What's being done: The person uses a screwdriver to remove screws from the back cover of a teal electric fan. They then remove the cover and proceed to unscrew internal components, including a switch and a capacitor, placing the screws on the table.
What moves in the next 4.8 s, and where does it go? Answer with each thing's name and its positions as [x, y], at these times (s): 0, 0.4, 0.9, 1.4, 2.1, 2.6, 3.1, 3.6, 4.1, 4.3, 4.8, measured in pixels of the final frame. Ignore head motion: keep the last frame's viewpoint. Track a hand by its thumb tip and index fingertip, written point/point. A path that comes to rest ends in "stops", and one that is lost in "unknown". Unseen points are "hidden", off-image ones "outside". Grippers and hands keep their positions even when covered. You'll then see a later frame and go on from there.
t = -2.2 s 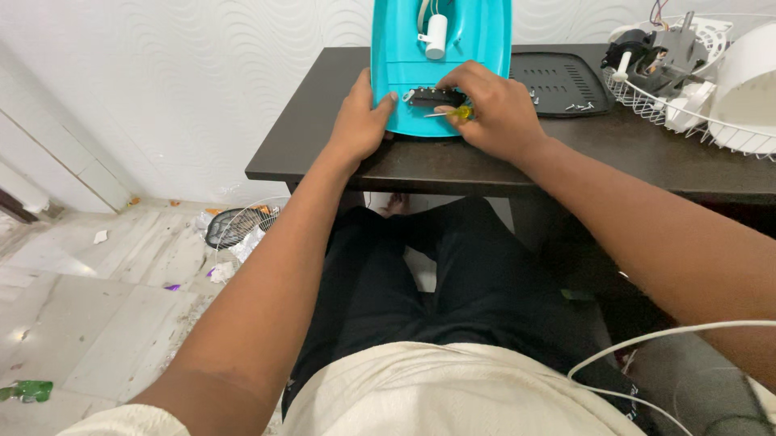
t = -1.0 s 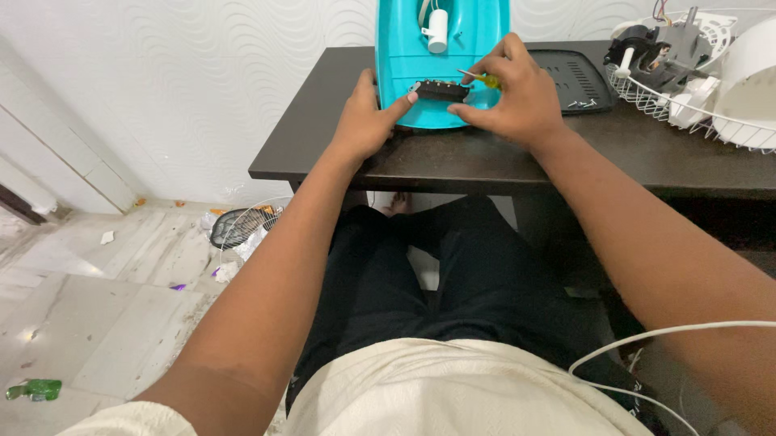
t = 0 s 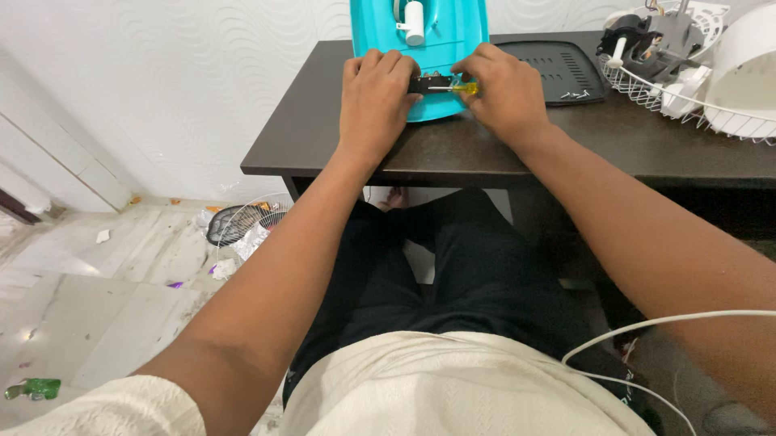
yellow-handled screwdriver: [460, 88] [464, 85] [464, 84] [450, 86] [445, 83] [447, 80] [447, 80] [448, 80] [440, 83] [441, 82] [566, 13]
black switch block: [429, 84] [426, 74] [426, 75] [423, 74] [421, 70] [423, 71] [420, 69] [421, 69] [427, 73] [427, 72] [434, 72]
left hand: [417, 97]/[415, 75] [417, 88]/[409, 68] [416, 91]/[408, 70] [397, 69]/[354, 13] [398, 76]/[377, 50] [403, 85]/[383, 53] [401, 84]/[379, 53] [400, 83]/[376, 51] [407, 85]/[389, 56] stops
right hand: [460, 95]/[458, 73] [458, 93]/[460, 76] [450, 89]/[453, 65] [448, 91]/[445, 66] [445, 86]/[442, 63] [441, 85]/[445, 68] [439, 85]/[443, 65] [439, 86]/[438, 61] [431, 87]/[427, 64] [431, 87]/[427, 64] [538, 27]/[534, 32]

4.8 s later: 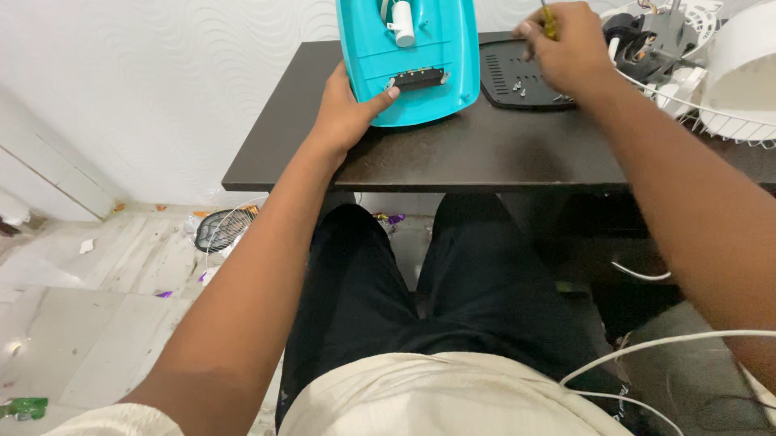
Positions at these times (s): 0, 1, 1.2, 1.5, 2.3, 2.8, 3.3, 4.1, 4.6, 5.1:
teal plastic fan base: [409, 46] [397, 36] [395, 31] [404, 32] [408, 43] [408, 44] [409, 43] stops
yellow-handled screwdriver: [548, 16] [513, 25] [448, 33] [417, 54] [421, 56] [416, 60] [419, 56] [425, 55] [426, 53] [419, 55]
black switch block: [418, 79] [407, 67] [404, 60] [401, 59] [399, 70] [398, 71] [397, 72] [400, 68] [401, 69] hidden
small silver screw: hidden [483, 52] [421, 59] [397, 68] [390, 74] [388, 75] [391, 72] stops
left hand: [396, 92]/[375, 58] [386, 81]/[370, 58] [385, 75]/[368, 49] [387, 74]/[369, 45] [378, 77]/[368, 48] [380, 76]/[368, 48] [381, 77]/[365, 45] [384, 74]/[371, 45] stops
right hand: [520, 31]/[517, 36] [487, 54]/[496, 51] [427, 67]/[430, 60] [399, 75]/[407, 64] [397, 72]/[397, 66] [395, 76]/[395, 73] [401, 73]/[401, 71] [404, 66]/[403, 62] [402, 69]/[403, 62] [399, 71]/[400, 65]

